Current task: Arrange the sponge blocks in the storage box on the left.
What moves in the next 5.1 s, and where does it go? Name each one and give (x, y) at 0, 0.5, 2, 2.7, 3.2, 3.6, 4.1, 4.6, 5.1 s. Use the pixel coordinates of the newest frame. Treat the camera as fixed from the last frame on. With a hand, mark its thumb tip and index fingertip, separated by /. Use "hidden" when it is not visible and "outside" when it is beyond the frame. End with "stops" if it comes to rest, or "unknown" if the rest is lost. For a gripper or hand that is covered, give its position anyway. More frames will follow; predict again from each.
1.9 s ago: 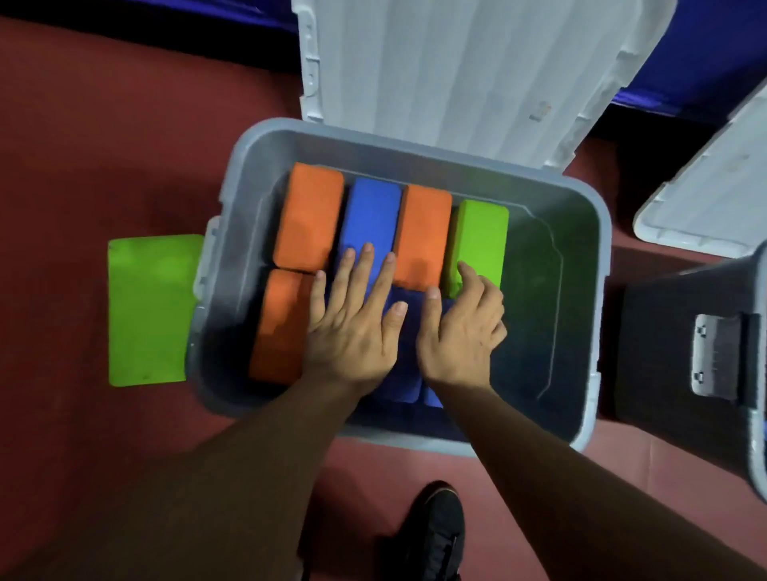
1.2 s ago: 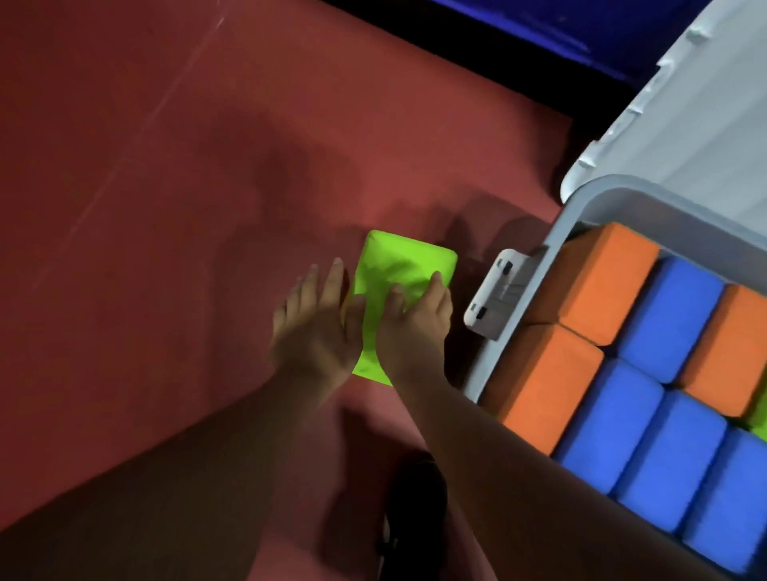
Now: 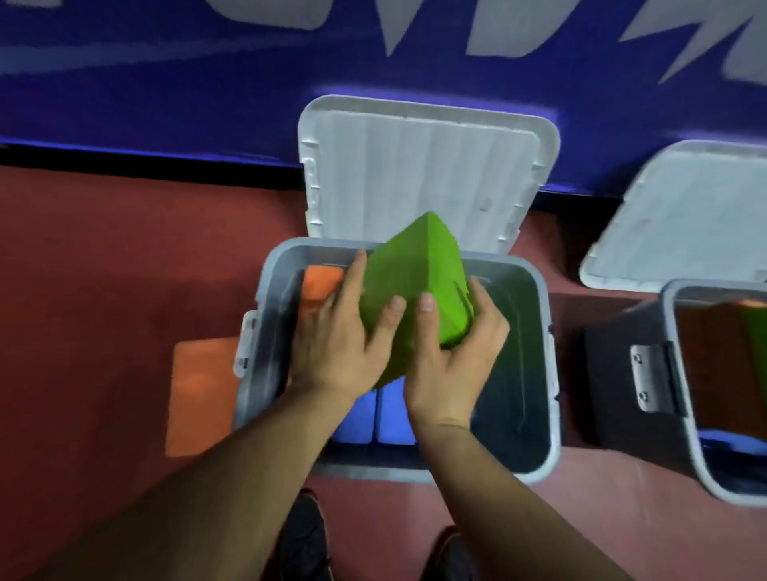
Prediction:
green sponge block: (416, 287) (566, 352) (581, 305) (548, 318) (502, 322) (491, 325) (486, 320) (488, 316) (490, 322)
left hand: (397, 297)/(366, 250) (573, 357)/(526, 308) (591, 278)/(539, 253) (540, 292)/(509, 267) (497, 301)/(476, 280) (483, 313)/(468, 284) (464, 313)/(460, 286) (468, 316)/(461, 291) (443, 311)/(428, 285)
right hand: (428, 301)/(467, 279) (598, 337)/(603, 316) (605, 260)/(608, 251) (562, 281)/(567, 266) (515, 288)/(513, 292) (500, 294)/(500, 298) (484, 301)/(495, 279) (485, 298)/(496, 277) (465, 289)/(477, 275)

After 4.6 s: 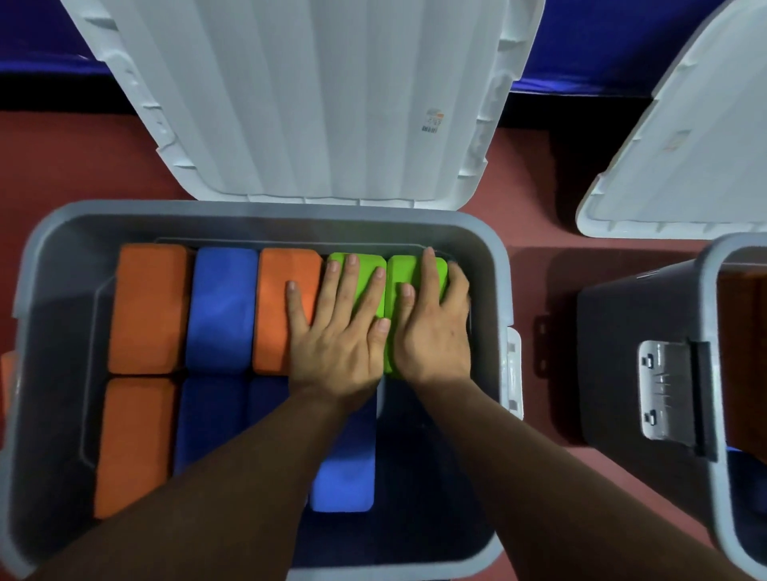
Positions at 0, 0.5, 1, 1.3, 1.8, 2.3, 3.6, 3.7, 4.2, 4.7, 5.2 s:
orange sponge block: (7, 383) (7, 383) (7, 383) (7, 383) (12, 414) outside (428, 496) (425, 485) (397, 446) (394, 460) (394, 460)
left hand: (379, 316)/(375, 271) (318, 322)/(304, 273) outside outside outside outside (408, 440)/(399, 374) (401, 441)/(386, 367) (373, 412)/(355, 364) (353, 402)/(346, 354) (373, 413)/(359, 355)
right hand: (408, 284)/(430, 246) (355, 283)/(386, 251) outside outside/(14, 401) (25, 436)/(92, 406) outside (467, 429)/(476, 379) (453, 421)/(463, 376) (409, 415)/(436, 364) (383, 394)/(412, 345) (398, 397)/(434, 355)

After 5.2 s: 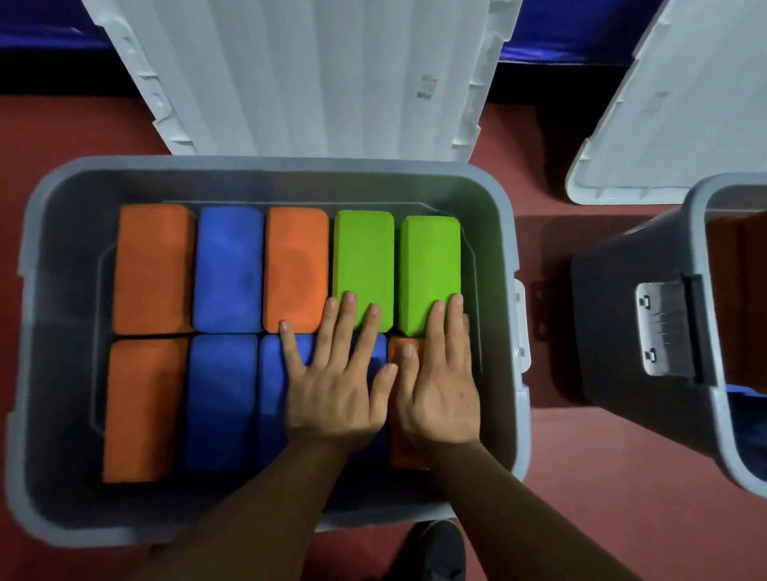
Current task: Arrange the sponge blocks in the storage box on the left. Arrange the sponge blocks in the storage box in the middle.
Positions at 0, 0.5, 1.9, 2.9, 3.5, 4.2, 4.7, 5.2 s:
left hand: (385, 362)/(369, 307) (389, 361)/(371, 308) (369, 339)/(360, 291) (360, 334)/(354, 284) (368, 332)/(353, 281) (449, 326)/(427, 258) outside outside
right hand: (410, 343)/(442, 305) (428, 342)/(442, 308) (396, 331)/(452, 298) (385, 340)/(414, 293) (384, 329)/(413, 284) (484, 339)/(492, 284) outside outside

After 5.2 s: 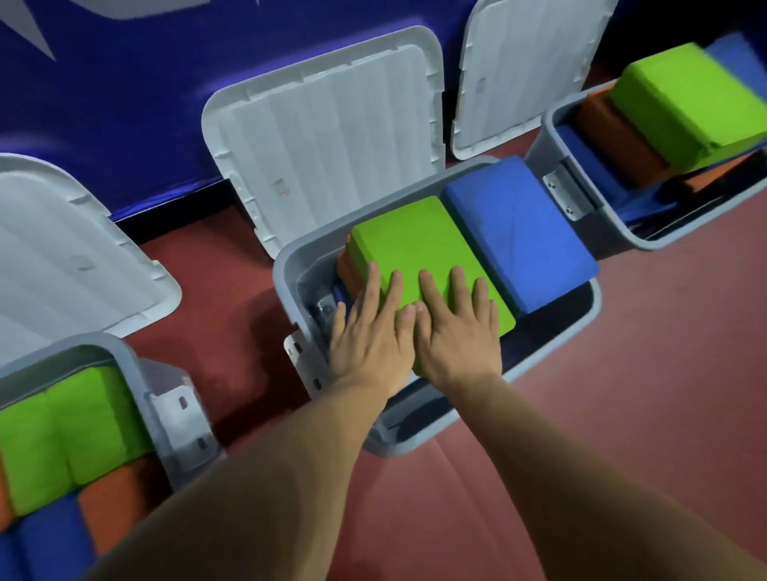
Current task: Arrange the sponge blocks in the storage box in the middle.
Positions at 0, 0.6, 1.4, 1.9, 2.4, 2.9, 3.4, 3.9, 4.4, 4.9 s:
green sponge block: (425, 266) (429, 280) outside (382, 565) outside stops
orange sponge block: (350, 261) (350, 261) (350, 261) (350, 261) (350, 261) (350, 261) (401, 275) (382, 332) (326, 514) (381, 545)
left hand: (407, 306)/(392, 269) (432, 305)/(391, 283) outside (377, 550)/(345, 533) (342, 487)/(323, 469) (410, 431)/(370, 404) (438, 373)/(402, 347) (425, 442)/(383, 431) outside/(289, 563) (356, 564)/(320, 542)
right hand: (420, 304)/(428, 270) (462, 316)/(462, 276) outside/(388, 525) (386, 535)/(376, 492) (378, 512)/(384, 485) (464, 372)/(458, 333) (460, 351)/(459, 310) (459, 410)/(446, 379) (350, 553)/(343, 491) (367, 549)/(353, 504)

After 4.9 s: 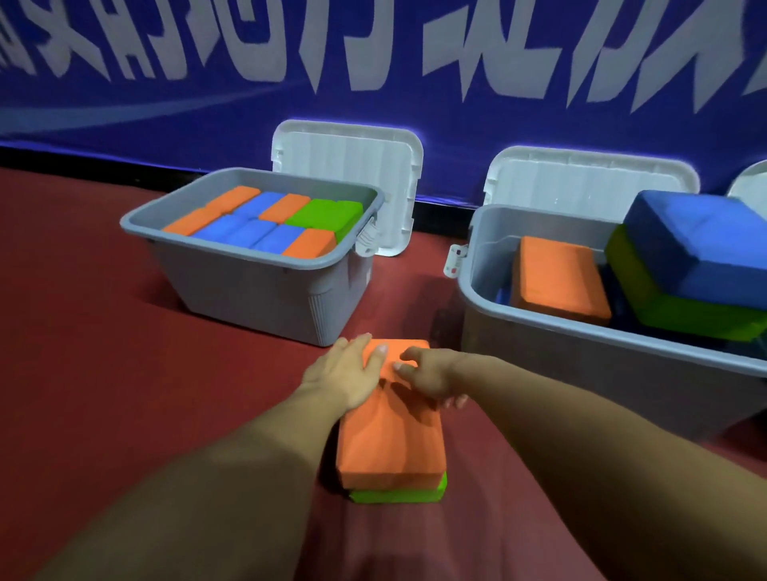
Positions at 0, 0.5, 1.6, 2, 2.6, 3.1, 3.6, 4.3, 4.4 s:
orange sponge block: (392, 413) (398, 465) stops
blue sponge block: (701, 246) (701, 246) (727, 243) (720, 240) (474, 232) (398, 357) (399, 367) (407, 357) (407, 357)
left hand: (384, 344)/(369, 333) (473, 254)/(468, 262) (702, 261)/(665, 240) (729, 236)/(669, 236) (465, 206)/(426, 194) (382, 320)/(370, 337) (393, 329)/(366, 311) (501, 253)/(476, 250) (532, 260)/(505, 256)
right hand: (394, 360)/(406, 351) (520, 255)/(521, 264) outside outside (504, 210)/(530, 214) (400, 352)/(412, 322) (404, 347)/(413, 319) (553, 259)/(552, 264) (584, 254)/(586, 258)

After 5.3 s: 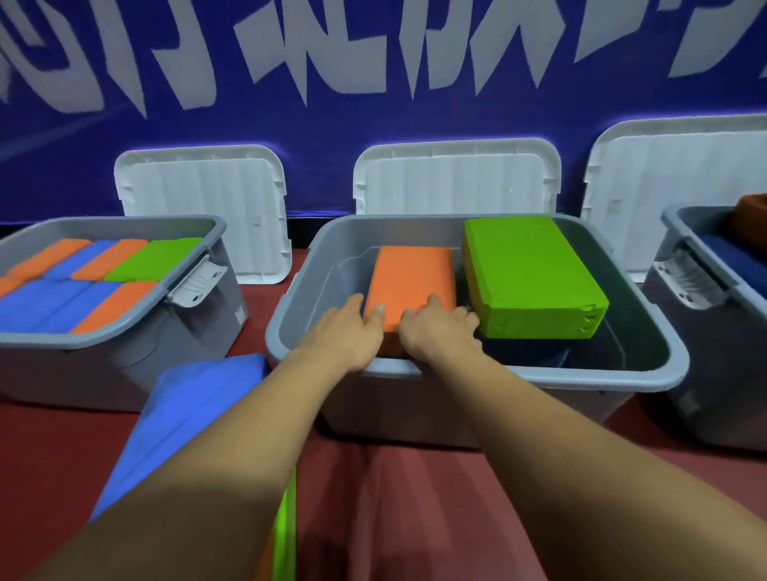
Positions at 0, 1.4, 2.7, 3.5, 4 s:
orange sponge block: (411, 291) (301, 267) (165, 401) stops
blue sponge block: hidden (350, 334) (350, 334) (393, 307) (394, 302)
left hand: (380, 304)/(357, 293) (225, 241)/(235, 253) (366, 295)/(351, 284) (403, 331)/(389, 318) (406, 324)/(393, 316)
right hand: (414, 311)/(433, 307) (282, 229)/(321, 224) (413, 285)/(436, 279) (420, 316)/(424, 320) (420, 322)/(431, 322)

